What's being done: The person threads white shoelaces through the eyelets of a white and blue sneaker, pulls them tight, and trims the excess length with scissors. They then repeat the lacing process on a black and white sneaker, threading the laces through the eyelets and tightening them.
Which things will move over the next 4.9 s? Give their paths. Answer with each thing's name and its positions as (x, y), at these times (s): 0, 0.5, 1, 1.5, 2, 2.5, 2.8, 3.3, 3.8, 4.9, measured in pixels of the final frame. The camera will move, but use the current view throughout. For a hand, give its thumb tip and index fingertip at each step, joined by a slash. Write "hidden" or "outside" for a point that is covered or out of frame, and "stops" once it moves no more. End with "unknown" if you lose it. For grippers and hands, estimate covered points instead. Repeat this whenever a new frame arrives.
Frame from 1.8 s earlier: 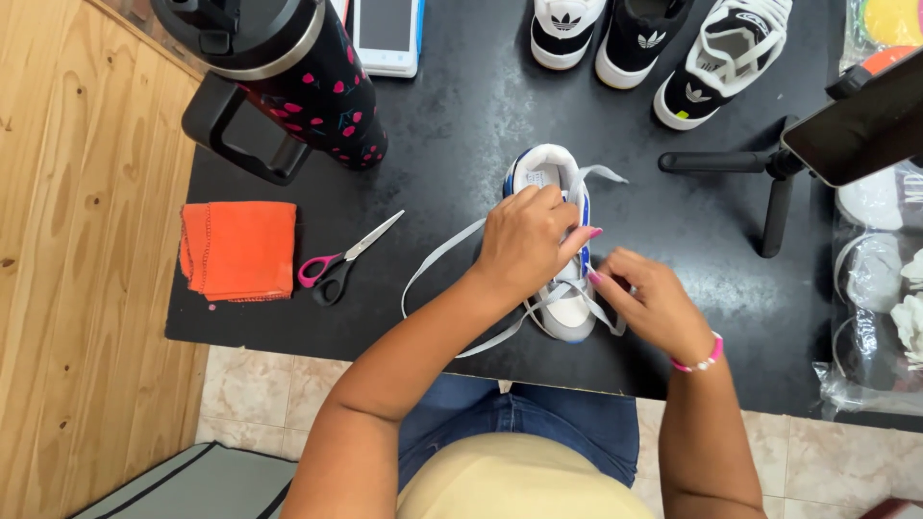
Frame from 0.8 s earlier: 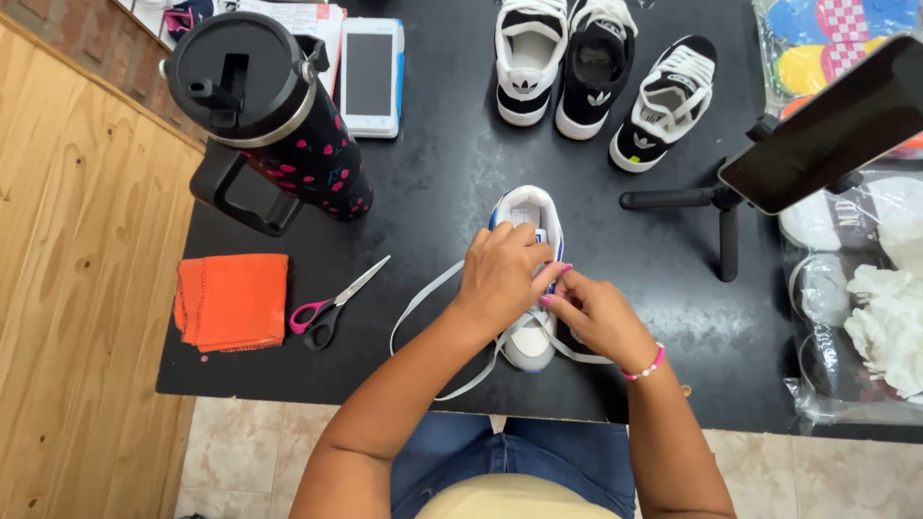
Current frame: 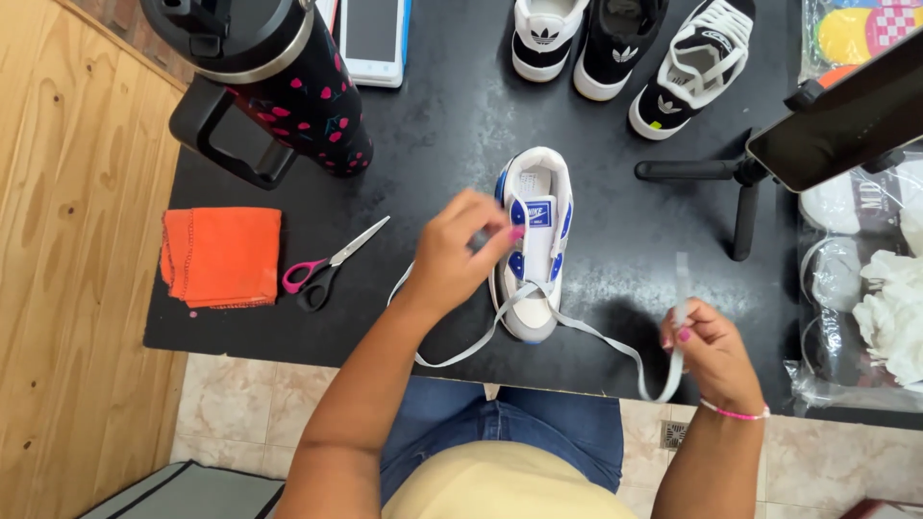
white and blue sneaker: (534, 245) (534, 245) (534, 245) (534, 245) (535, 238) (537, 230) (531, 219) (531, 220) (534, 210) (535, 206)
light grey shoelace: (534, 291) (537, 294) (539, 352) (562, 104) (546, 129) (553, 137) (549, 187) (536, 291) (528, 294) (482, 305)
left hand: (524, 239)/(513, 240) (524, 325)/(513, 321) (524, 427)/(539, 404) (485, 344)/(486, 315) (537, 297)/(534, 278) (538, 279)/(538, 278) (544, 291)/(533, 295) (504, 296)/(493, 297) (511, 285)/(500, 290) (471, 325)/(446, 336)
right hand: (676, 327)/(670, 326) (557, 328)/(569, 328) (552, 360)/(546, 351) (559, 77)/(535, 78) (581, 168)/(584, 124) (497, 310)/(576, 233) (505, 295)/(565, 227) (495, 291)/(569, 219) (496, 284)/(571, 211) (495, 283)/(573, 211)

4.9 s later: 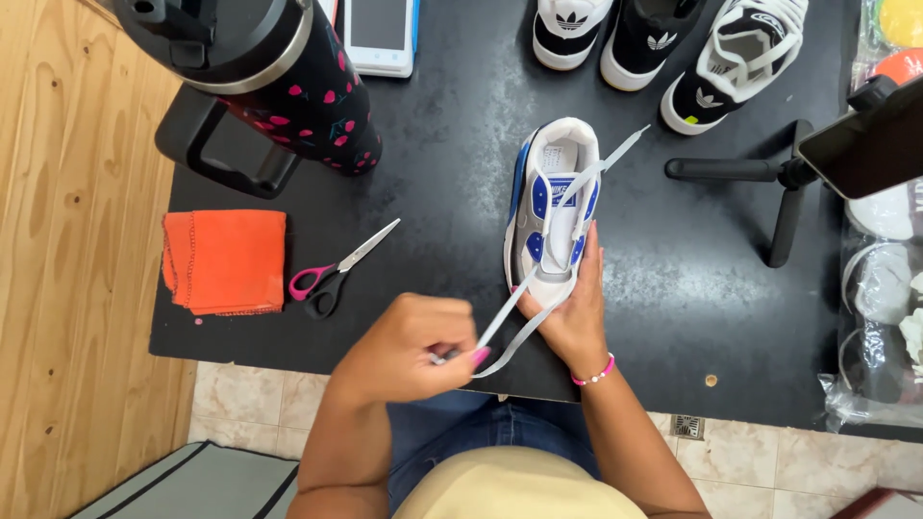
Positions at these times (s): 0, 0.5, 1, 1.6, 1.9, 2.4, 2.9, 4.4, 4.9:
light grey shoelace: (498, 332) (468, 347) (511, 355) (620, 359) (581, 360) (569, 362) (573, 361) (545, 359) (538, 359)
left hand: (485, 353)/(459, 366) (437, 271)/(425, 250) (564, 300)/(534, 292) (566, 296)/(525, 296) (566, 301)/(527, 300) (563, 300)/(526, 299) (564, 298)/(522, 299) (487, 282)/(489, 275) (494, 301)/(494, 315)
right hand: (509, 294)/(594, 218) (520, 297)/(595, 225) (574, 274)/(581, 298) (712, 353)/(719, 347) (607, 288)/(621, 270) (572, 302)/(587, 319) (623, 363)/(659, 387) (700, 323)/(690, 321) (580, 333)/(567, 330)

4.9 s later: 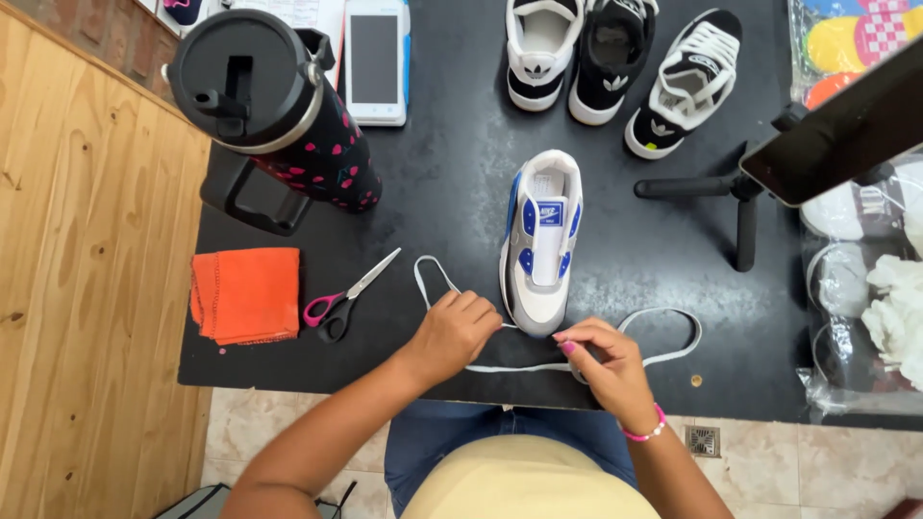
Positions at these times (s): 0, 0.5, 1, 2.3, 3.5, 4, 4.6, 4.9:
light grey shoelace: (531, 368) (541, 334) (595, 362) (502, 323) (553, 162) (567, 174) (540, 165) (521, 173)
left hand: (489, 317)/(489, 329) (548, 372)/(540, 332) (533, 383)/(518, 402) (491, 326)/(500, 330) (540, 167)/(539, 167) (532, 196)/(533, 195) (518, 198)/(527, 154) (501, 200)/(495, 165)
right hand: (567, 342)/(556, 339) (545, 340)/(539, 344) (737, 307)/(752, 321) (535, 359)/(517, 317) (537, 221)/(546, 202) (537, 215)/(556, 210) (529, 220)/(541, 205) (537, 216)/(550, 202)

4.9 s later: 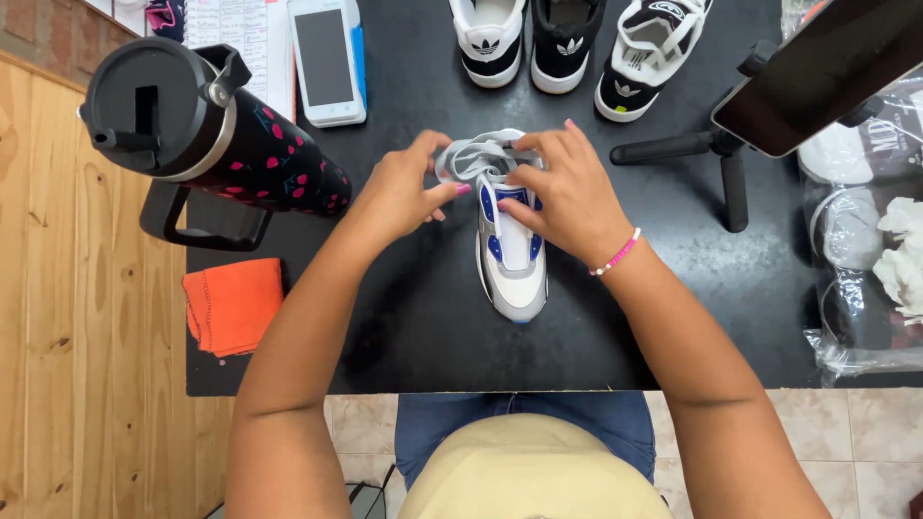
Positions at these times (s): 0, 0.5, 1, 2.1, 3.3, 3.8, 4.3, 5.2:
white and blue sneaker: (511, 234) (508, 230) (504, 232) (516, 230) (540, 218) (530, 217) (488, 229) (472, 240)
light grey shoelace: (477, 159) (490, 161) (427, 163) (480, 161) hidden hidden (334, 177) (334, 177)
left hand: (459, 189)/(450, 154) (494, 160)/(505, 164) (474, 167)/(476, 138) (512, 157)/(508, 158) (554, 181)/(541, 142) (541, 186)/(512, 170) (465, 239)/(446, 214) (446, 272)/(431, 248)
right hand: (502, 201)/(513, 185) (507, 203)/(515, 179) (503, 189)/(501, 184) (491, 254)/(523, 183) (540, 292)/(571, 216) (524, 302)/(552, 229) (520, 302)/(542, 262) (518, 309)/(507, 292)

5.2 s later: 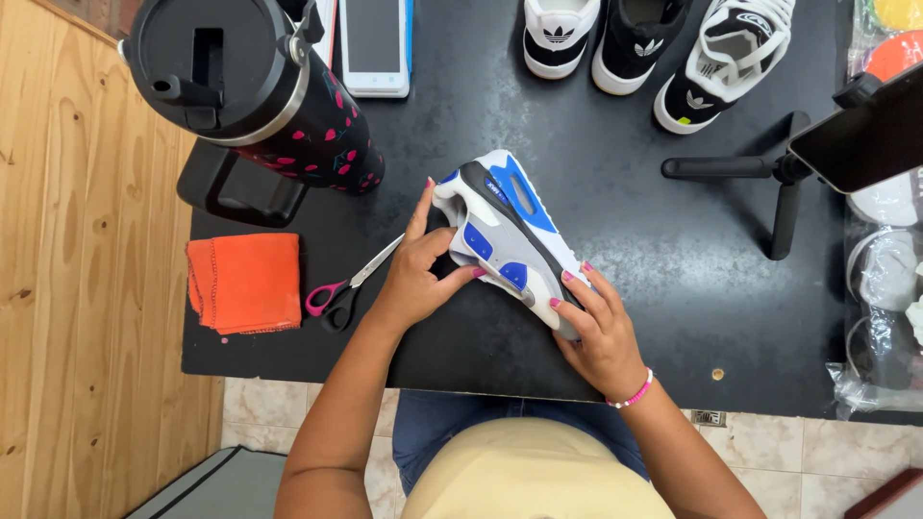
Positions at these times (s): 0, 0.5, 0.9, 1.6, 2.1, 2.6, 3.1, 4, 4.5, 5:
white and blue sneaker: (512, 241) (510, 242) (529, 236) (527, 206) (466, 85) outside (459, 21) stops
black sneaker with white laces: (636, 42) (636, 42) (636, 42) (636, 42) (636, 42) (636, 42) outside (553, 273) (574, 282) (574, 282)
wide white shoelace: hidden hidden hidden hidden outside outside outside outside (588, 273) (587, 272)
left hand: (483, 272)/(470, 245) (483, 273)/(469, 247) (501, 271)/(482, 226) (490, 248)/(469, 199) (462, 229)/(453, 206) (457, 221)/(455, 207) (465, 229)/(472, 219) (516, 283)/(521, 241) (540, 270)/(556, 251) (565, 252)/(573, 240)
right hand: (552, 318)/(549, 301) (552, 320)/(548, 303) (562, 316)/(588, 272) (530, 294)/(582, 225) (461, 194)/(485, 121) (438, 72)/outside (605, 70)/(639, 35) (634, 244)/(622, 236) (625, 275)/(626, 248) (633, 258)/(634, 256)

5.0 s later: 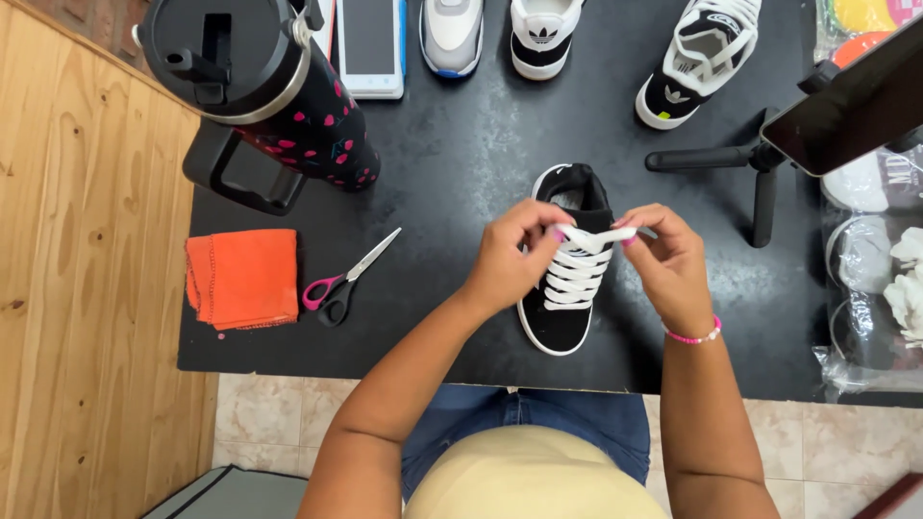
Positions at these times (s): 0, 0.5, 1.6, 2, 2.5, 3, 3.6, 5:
left hand: (557, 231)/(564, 219) (540, 249)/(562, 246) (577, 200)/(581, 189) (584, 213)/(561, 214) (581, 212)/(567, 207) (583, 195)/(588, 190) (559, 187)/(525, 219) (533, 218)/(523, 236)
right hand: (622, 236)/(623, 234) (619, 222)/(614, 224) (617, 225)/(615, 248) (614, 224)/(614, 250) (609, 227)/(609, 251) (612, 230)/(610, 251) (624, 207)/(625, 211) (543, 240)/(547, 216)

